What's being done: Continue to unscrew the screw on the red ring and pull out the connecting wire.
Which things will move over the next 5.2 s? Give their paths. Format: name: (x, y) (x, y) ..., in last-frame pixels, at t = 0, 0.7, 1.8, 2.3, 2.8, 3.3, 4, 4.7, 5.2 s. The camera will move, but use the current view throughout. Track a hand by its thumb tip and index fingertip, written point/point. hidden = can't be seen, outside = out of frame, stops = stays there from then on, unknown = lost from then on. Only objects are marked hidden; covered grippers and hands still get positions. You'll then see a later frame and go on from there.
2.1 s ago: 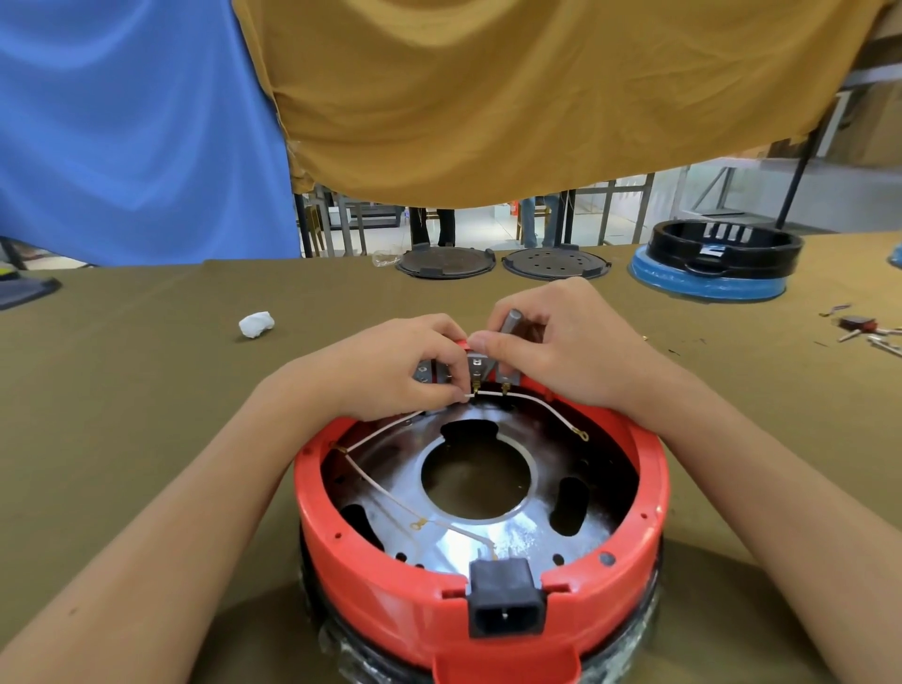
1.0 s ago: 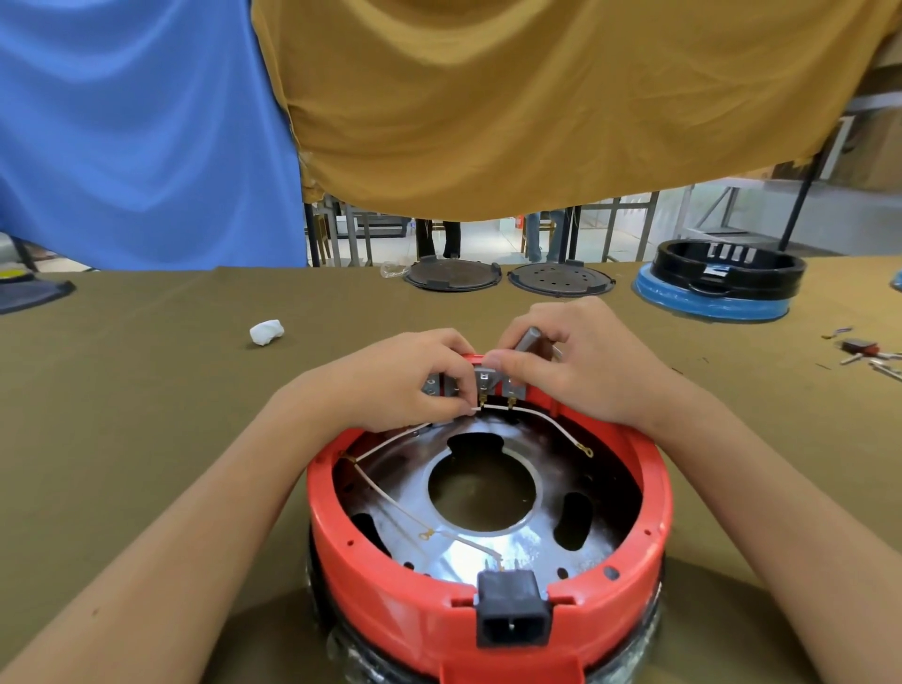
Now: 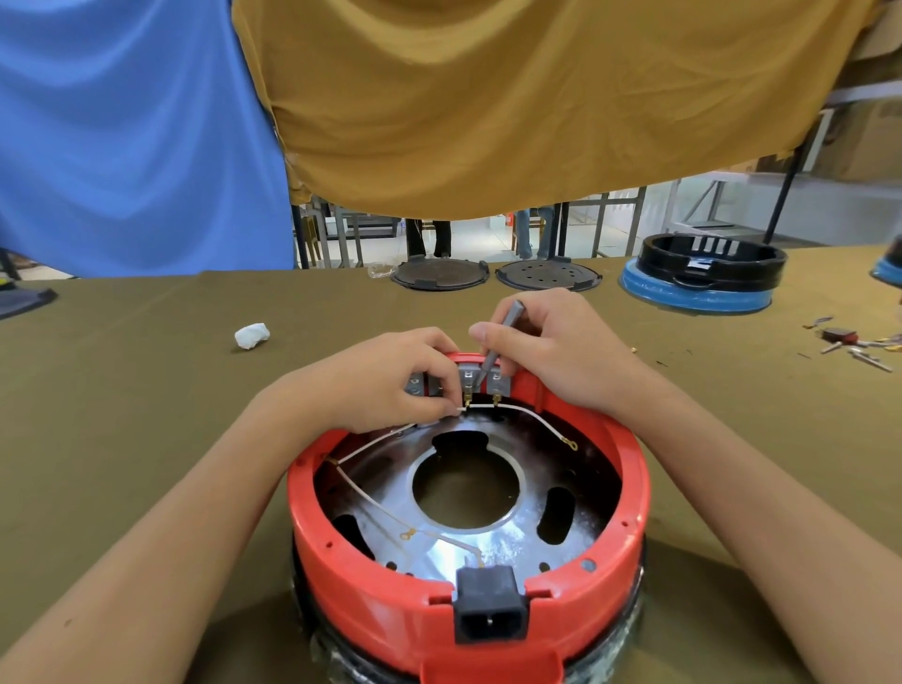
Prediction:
small gray screwdriver: (498, 346) (494, 350) (494, 346) (498, 344) (514, 327) (506, 337) (493, 348) stops
left hand: (460, 411)/(463, 415) (457, 410)/(462, 416) (460, 411)/(463, 415) (458, 403)/(465, 407) (421, 381)/(431, 373) (429, 376)/(452, 373) (457, 411)/(458, 416) stops
right hand: (471, 324)/(488, 353) (464, 334)/(483, 360) (472, 325)/(484, 354) (477, 312)/(489, 348) (499, 295)/(501, 332) (490, 306)/(494, 337) (465, 335)/(478, 358) (459, 349)/(474, 369) (467, 323)/(481, 354)

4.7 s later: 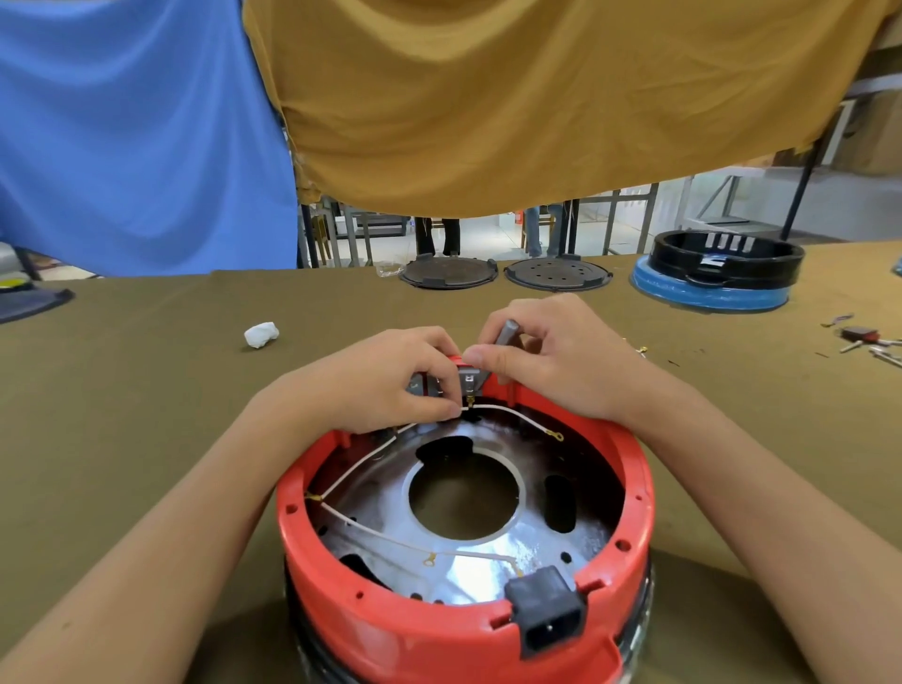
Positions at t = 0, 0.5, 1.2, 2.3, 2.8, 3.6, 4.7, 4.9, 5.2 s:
small gray screwdriver: (493, 354) (497, 348) (497, 348) (498, 346) (495, 348) (494, 354) (509, 335) stops
white connecting wire with brass terminals: (396, 436) (395, 436) (395, 437) (394, 437) (394, 437) (395, 437) (400, 413) (416, 423) (416, 423)
left hand: (461, 411)/(460, 415) (462, 414)/(461, 416) (462, 412)/(460, 416) (462, 414)/(462, 419) (463, 413)/(461, 418) (462, 414)/(462, 419) (455, 384)/(480, 393) (445, 364)/(478, 367) (391, 379)/(408, 352)
right hand: (465, 348)/(481, 368) (473, 322)/(487, 353) (470, 328)/(486, 357) (472, 318)/(488, 353) (470, 326)/(486, 353) (467, 331)/(486, 360) (493, 297)/(493, 336) (499, 291)/(496, 335) (503, 289)/(499, 335)

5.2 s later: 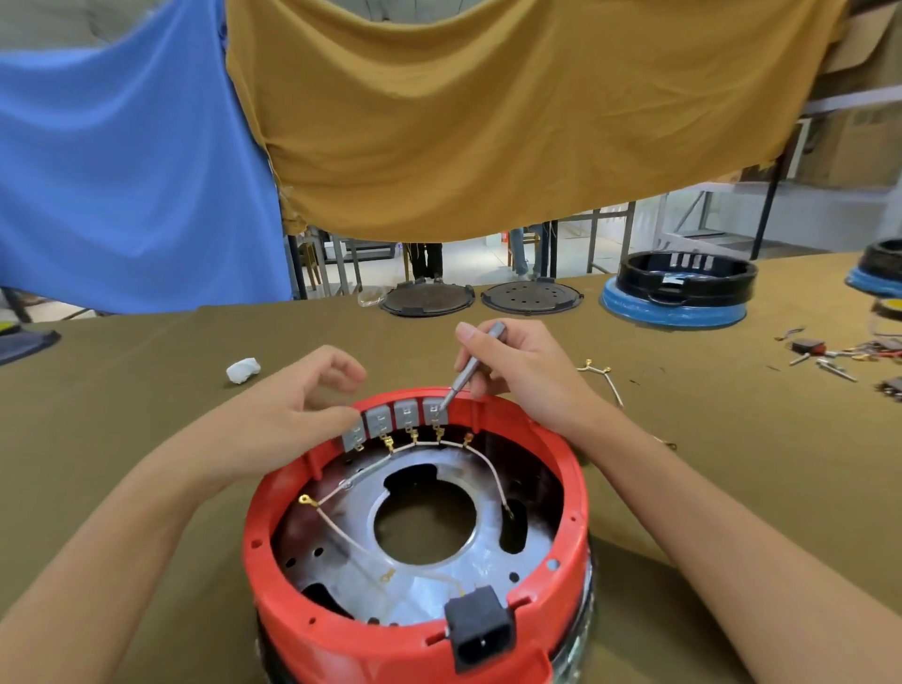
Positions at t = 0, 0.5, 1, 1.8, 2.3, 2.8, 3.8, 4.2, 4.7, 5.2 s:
red ring appliance housing: (420, 570) (423, 563) (436, 539) (462, 538) (449, 574) (421, 567) stops
small gray screwdriver: (472, 365) (483, 347) (484, 348) (498, 347) (491, 356) (483, 361) (458, 370) (467, 369) stops
white connecting wire with brass terminals: (390, 453) (390, 453) (390, 453) (390, 453) (390, 453) (390, 453) (500, 540) (500, 545) stops
left hand: (359, 413)/(374, 388) (384, 408)/(403, 388) (314, 423)/(353, 419) (336, 476)/(355, 440) (396, 402)/(427, 387) (419, 388)/(416, 377) (458, 408)/(432, 404) stops
right hand: (459, 326)/(458, 369) (481, 315)/(469, 347) (483, 320)/(476, 347) (493, 313)/(487, 342) (481, 341)/(481, 353) (470, 335)/(474, 358) (429, 365)/(460, 376) (444, 347)/(465, 368) (437, 353)/(464, 372) (444, 346)/(463, 369)

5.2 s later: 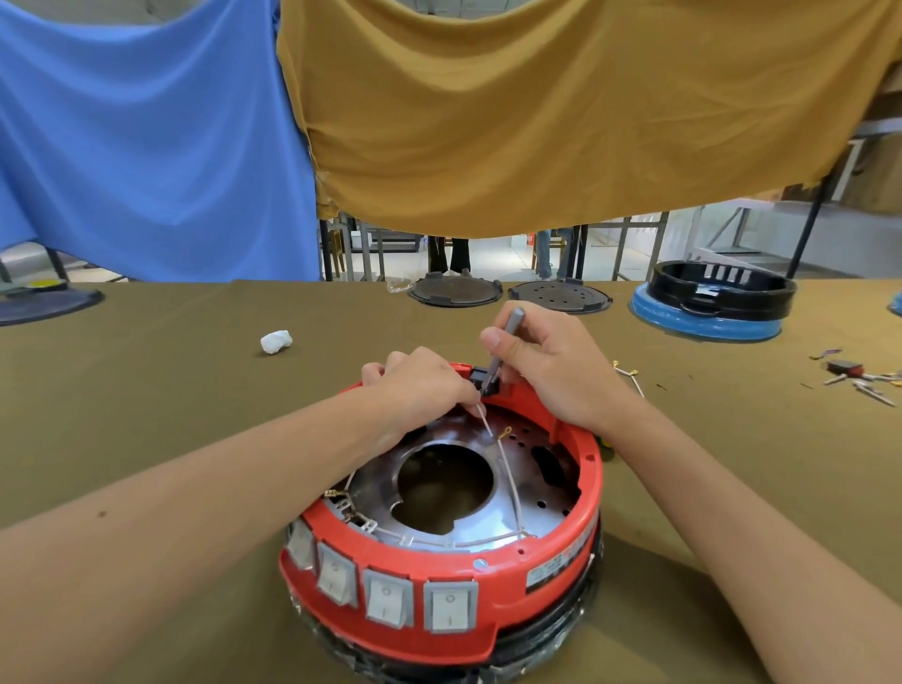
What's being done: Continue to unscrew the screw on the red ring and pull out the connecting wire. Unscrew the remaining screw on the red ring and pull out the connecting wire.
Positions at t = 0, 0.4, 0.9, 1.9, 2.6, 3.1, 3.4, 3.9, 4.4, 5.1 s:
red ring appliance housing: (443, 539) (443, 539) (443, 539) (443, 539) (443, 539) (436, 534) (444, 518) (449, 509) (448, 506) (445, 516)
small gray screwdriver: (500, 351) (500, 352) (499, 351) (537, 311) (589, 286) (703, 350) (735, 363) (627, 355) (526, 309) (468, 321)
white connecting wire with brass terminals: (520, 529) (520, 530) (521, 530) (462, 452) (542, 360) (642, 367) (616, 356) stops
left hand: (483, 391)/(462, 390) (484, 394)/(461, 390) (484, 393)/(461, 391) (406, 262)/(430, 278) (393, 269)/(409, 274) (363, 396)/(386, 398) (371, 386)/(393, 391) (397, 359)/(429, 367) (389, 360)/(421, 361) (437, 362)/(413, 389)
right hand: (482, 328)/(498, 352) (484, 326)/(496, 350) (481, 330)/(497, 352) (543, 290)/(524, 311) (562, 281)/(547, 282) (671, 342)/(668, 347) (715, 347)/(703, 368) (621, 361)/(609, 348) (527, 303)/(508, 303) (453, 385)/(455, 356)

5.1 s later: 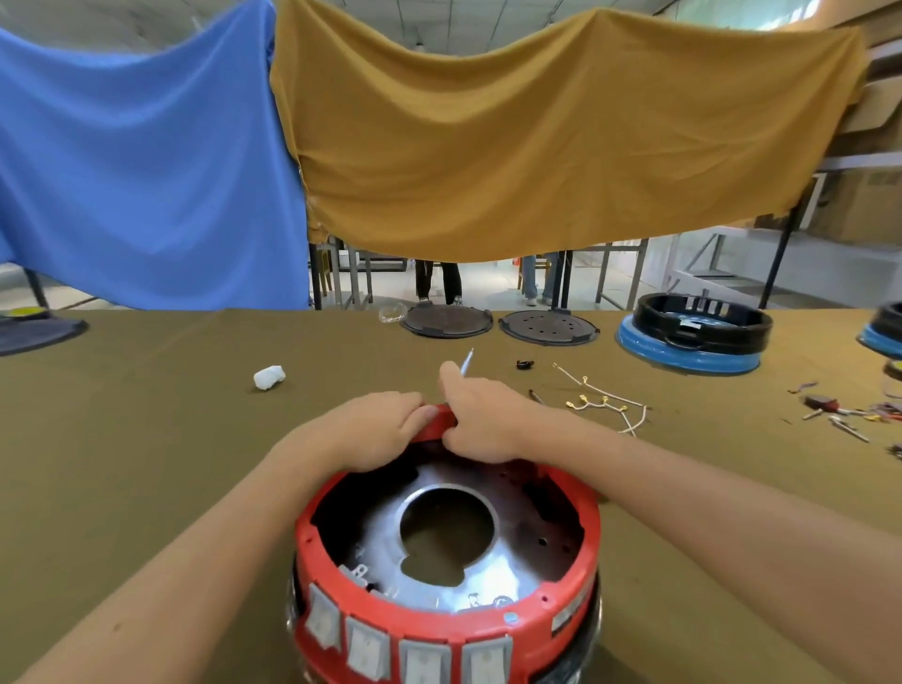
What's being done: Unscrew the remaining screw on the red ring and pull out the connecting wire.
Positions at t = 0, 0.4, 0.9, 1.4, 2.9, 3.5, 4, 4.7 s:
red ring appliance housing: (445, 568) (449, 573) (452, 576) (450, 577) (421, 609) (419, 604) stops
small gray screwdriver: (465, 365) (465, 376) (480, 364) (472, 380) (505, 397) hidden hidden hidden
left hand: (434, 406)/(412, 434) (437, 404)/(413, 433) (437, 404)/(411, 432) (436, 405)/(410, 431) (483, 411)/(481, 423) stops
right hand: (451, 429)/(453, 400) (437, 426)/(446, 402) (445, 396)/(465, 381) (446, 426)/(468, 388) (475, 389)/(487, 396) (463, 424)/(480, 435) (462, 411)/(480, 433) (461, 406)/(491, 432)

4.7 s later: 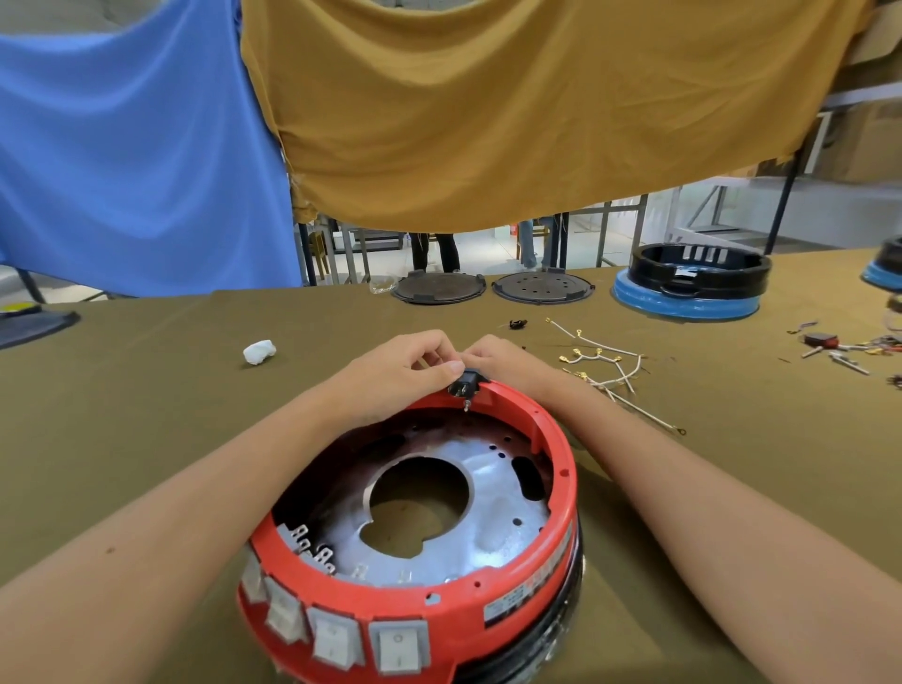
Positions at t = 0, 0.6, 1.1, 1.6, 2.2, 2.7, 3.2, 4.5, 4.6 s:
red ring appliance housing: (413, 547) (414, 549) (415, 550) (418, 546) (424, 542) (415, 544) (432, 524) stops
small gray screwdriver: hidden hidden hidden (504, 342) (508, 359) (512, 377) (513, 356) (566, 289) (587, 304)
black power socket: (467, 384) (466, 378) (467, 379) (467, 377) (458, 366) (453, 325) (482, 298) (530, 304) (562, 327)
left hand: (463, 360)/(460, 375) (464, 356)/(461, 372) (467, 355)/(461, 372) (462, 346)/(458, 362) (437, 355)/(437, 369) (438, 362)/(437, 376) (467, 338)/(454, 312) (462, 352)/(451, 366) (470, 365)/(458, 377)
right hand: (450, 363)/(481, 386) (469, 323)/(495, 360) (457, 386)/(463, 393) (491, 304)/(500, 307) (437, 395)/(465, 378) (440, 300)/(432, 323) (489, 270)/(470, 288) (533, 290)/(536, 300) (560, 311)/(569, 319)

